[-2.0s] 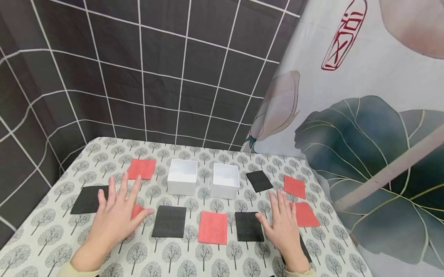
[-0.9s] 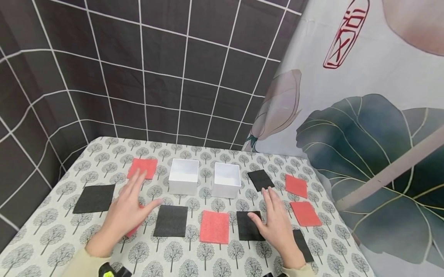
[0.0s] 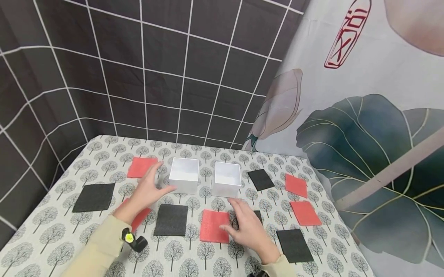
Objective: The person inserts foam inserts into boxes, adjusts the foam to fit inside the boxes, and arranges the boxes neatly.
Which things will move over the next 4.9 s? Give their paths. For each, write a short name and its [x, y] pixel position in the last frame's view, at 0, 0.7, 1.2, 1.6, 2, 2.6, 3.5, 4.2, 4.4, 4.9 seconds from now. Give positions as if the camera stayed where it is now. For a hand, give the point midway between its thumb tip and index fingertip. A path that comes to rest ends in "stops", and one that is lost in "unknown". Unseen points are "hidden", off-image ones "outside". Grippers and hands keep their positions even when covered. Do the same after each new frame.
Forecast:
red foam square: [214, 226] [214, 226] [211, 225] [210, 223] [209, 219] [208, 202] [197, 180] [189, 171] [186, 170] [183, 169]
right hand: [227, 213] [215, 225] [214, 226] [213, 224] [212, 219] [211, 202] [200, 180] [192, 171] [189, 170] [186, 169]

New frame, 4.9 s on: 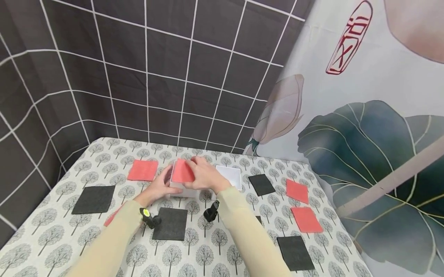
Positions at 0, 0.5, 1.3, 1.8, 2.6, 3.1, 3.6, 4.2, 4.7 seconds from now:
right hand: [187, 172] [185, 173] [183, 172] [183, 173] [180, 173] [189, 169] [198, 168] [214, 170] [228, 175]

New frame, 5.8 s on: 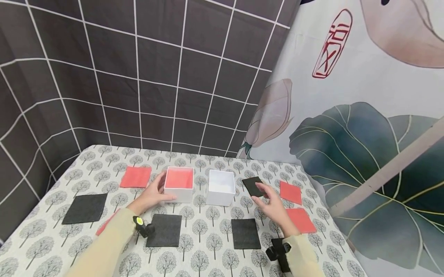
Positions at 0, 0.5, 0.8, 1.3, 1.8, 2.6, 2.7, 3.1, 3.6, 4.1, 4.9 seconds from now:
red foam square: [302, 221] [302, 221] [302, 221] [302, 221] [294, 216] [294, 216] [294, 216] [291, 215] [282, 211] [272, 206] [250, 198]
right hand: [257, 192] [266, 199] [275, 205] [293, 211] [301, 217] [302, 221] [303, 222] [300, 219] [291, 213] [280, 208] [258, 201]

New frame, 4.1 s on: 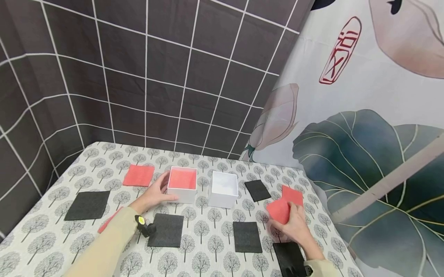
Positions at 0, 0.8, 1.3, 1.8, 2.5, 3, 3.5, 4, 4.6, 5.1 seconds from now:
red foam square: [279, 211] [259, 202] [241, 196] [232, 192] [218, 185] [209, 182] [199, 178] [190, 176] [183, 175] [181, 176]
right hand: [283, 212] [262, 204] [244, 198] [235, 194] [221, 188] [213, 184] [202, 179] [192, 176] [187, 175] [184, 175]

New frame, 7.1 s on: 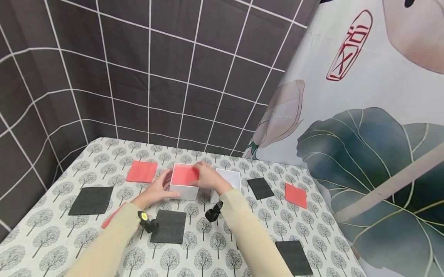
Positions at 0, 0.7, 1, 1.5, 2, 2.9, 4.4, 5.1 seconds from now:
right hand: [192, 177] [193, 174] [198, 171] [207, 173] [222, 175] [258, 176] [298, 195] [299, 197]

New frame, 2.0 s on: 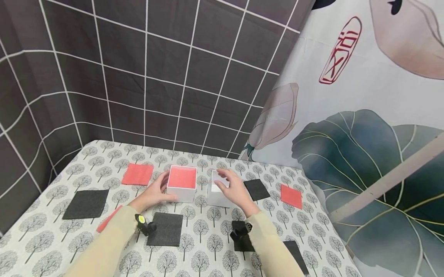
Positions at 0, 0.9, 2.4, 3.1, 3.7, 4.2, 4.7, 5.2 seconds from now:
red foam square: [291, 196] [291, 196] [291, 196] [294, 191] [296, 193] [295, 189] [284, 181] [280, 179]
right hand: [218, 177] [254, 177] [293, 195] [295, 197] [296, 204] [294, 199] [287, 188] [284, 185]

